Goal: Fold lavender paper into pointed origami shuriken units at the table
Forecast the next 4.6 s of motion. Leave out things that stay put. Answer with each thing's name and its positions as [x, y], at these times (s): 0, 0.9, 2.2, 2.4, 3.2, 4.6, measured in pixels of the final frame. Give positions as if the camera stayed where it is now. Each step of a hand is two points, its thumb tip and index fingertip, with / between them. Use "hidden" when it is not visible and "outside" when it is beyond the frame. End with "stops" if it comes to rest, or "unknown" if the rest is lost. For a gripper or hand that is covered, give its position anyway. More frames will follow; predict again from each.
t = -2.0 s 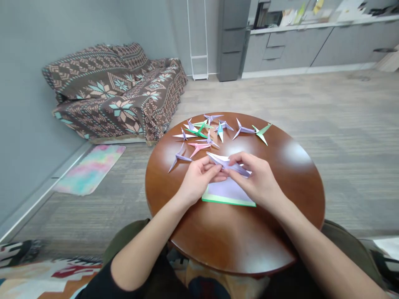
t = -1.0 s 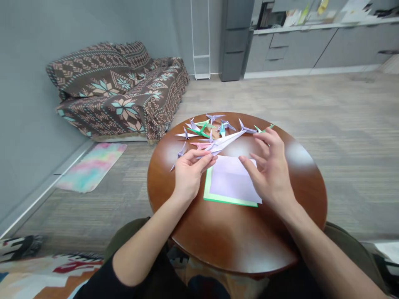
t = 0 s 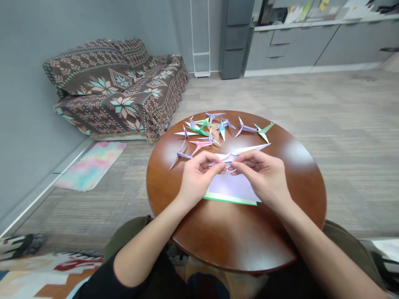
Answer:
folded lavender paper piece: [234, 155] [239, 158] [230, 166] [231, 167] stops
left hand: [229, 164]/[221, 165] [235, 167]/[222, 171] [226, 164]/[211, 157] [228, 166]/[213, 161] [228, 162]/[223, 168] [226, 169]/[224, 166]
right hand: [230, 164]/[235, 164] [232, 163]/[239, 169] [226, 170]/[229, 165] [226, 170]/[228, 166] [228, 168]/[230, 171] [232, 169]/[234, 171]

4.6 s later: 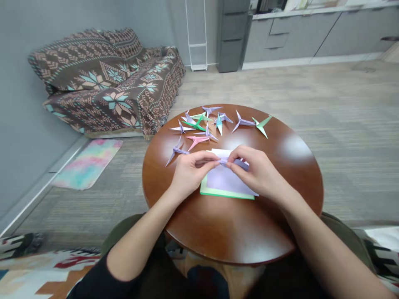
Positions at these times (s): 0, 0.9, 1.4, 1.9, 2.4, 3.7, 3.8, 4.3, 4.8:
folded lavender paper piece: [229, 163] [230, 162] [227, 159] [227, 163] [226, 162] [226, 162] [227, 164] [226, 165] [221, 177]
left hand: [222, 164]/[220, 161] [220, 160]/[212, 156] [219, 156]/[216, 157] [225, 161]/[221, 159] [225, 162]/[218, 160] [229, 165]/[219, 169] [231, 167]/[220, 172] [224, 165]/[218, 170] [228, 166]/[222, 170]
right hand: [228, 164]/[230, 166] [226, 164]/[227, 167] [229, 162]/[228, 166] [223, 163]/[225, 167] [221, 168]/[230, 161] [226, 168]/[228, 172] [226, 170]/[227, 174] [224, 176]/[227, 178] [221, 168]/[228, 170]

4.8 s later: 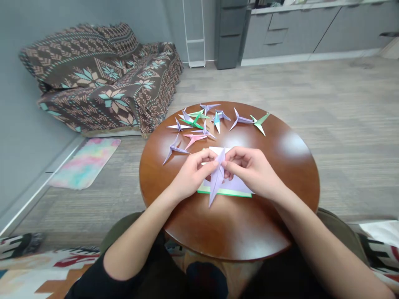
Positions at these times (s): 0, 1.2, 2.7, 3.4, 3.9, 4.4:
folded lavender paper piece: [218, 175] [213, 171] [215, 178] [212, 174] [212, 183] [204, 186]
left hand: [224, 165]/[219, 168] [218, 172]/[212, 177] [225, 178]/[213, 186] [225, 167]/[217, 170] [229, 169]/[220, 172] [226, 171]/[219, 179]
right hand: [217, 167]/[225, 168] [224, 170]/[225, 170] [224, 177]/[226, 185] [223, 168]/[225, 168] [228, 167]/[227, 171] [222, 170]/[225, 172]

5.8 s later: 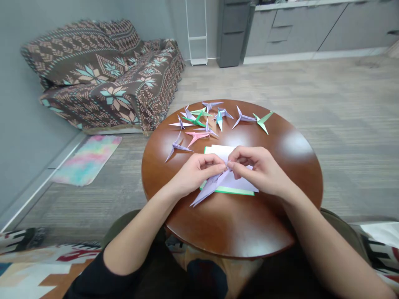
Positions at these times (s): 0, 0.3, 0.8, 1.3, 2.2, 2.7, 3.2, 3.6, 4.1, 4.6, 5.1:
folded lavender paper piece: [212, 183] [217, 165] [221, 170] [222, 171] [215, 165] [222, 147] [215, 148] [215, 152] [214, 153] [212, 153] [225, 159]
left hand: [229, 169]/[225, 174] [224, 167]/[218, 170] [225, 169]/[220, 173] [228, 171]/[222, 179] [205, 163]/[206, 166] [220, 152]/[216, 147] [221, 156]/[216, 155] [228, 161]/[220, 163] [228, 160]/[215, 163] [223, 156]/[217, 143] [220, 165]/[226, 166]
right hand: [227, 165]/[232, 171] [235, 160]/[234, 166] [227, 168]/[232, 177] [227, 173]/[228, 178] [232, 159]/[235, 164] [240, 152]/[230, 154] [226, 161]/[224, 160] [224, 161]/[232, 167] [223, 161]/[236, 163] [224, 158]/[231, 159] [226, 162]/[233, 153]

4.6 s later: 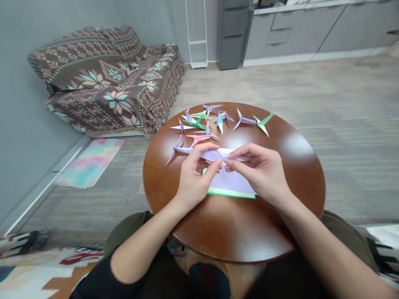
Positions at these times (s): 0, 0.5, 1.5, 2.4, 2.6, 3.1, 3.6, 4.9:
folded lavender paper piece: [213, 156] [226, 162] [219, 166] [222, 180] [222, 183] [224, 182] [228, 178] [223, 167]
left hand: [224, 160]/[218, 147] [221, 168]/[227, 169] [229, 172]/[221, 167] [226, 162]/[223, 163] [229, 165]/[223, 164] [223, 158]/[218, 162] [230, 165]/[221, 167] [218, 164]/[213, 164]
right hand: [225, 161]/[232, 163] [227, 165]/[233, 156] [227, 157]/[234, 154] [223, 164]/[226, 169] [222, 166]/[222, 172] [222, 169]/[226, 175] [224, 167]/[227, 172] [233, 167]/[233, 171]

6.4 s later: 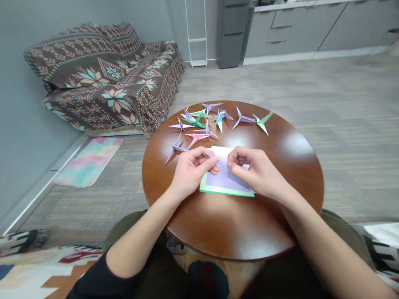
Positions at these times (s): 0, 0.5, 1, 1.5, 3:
left hand: [225, 160]/[217, 161] [223, 160]/[216, 161] [207, 168]/[207, 166] [228, 163]/[220, 163] [225, 161]/[219, 163]
right hand: [232, 168]/[231, 171] [228, 165]/[230, 168] [228, 169]/[231, 173] [225, 164]/[226, 167] [222, 168]/[223, 171]

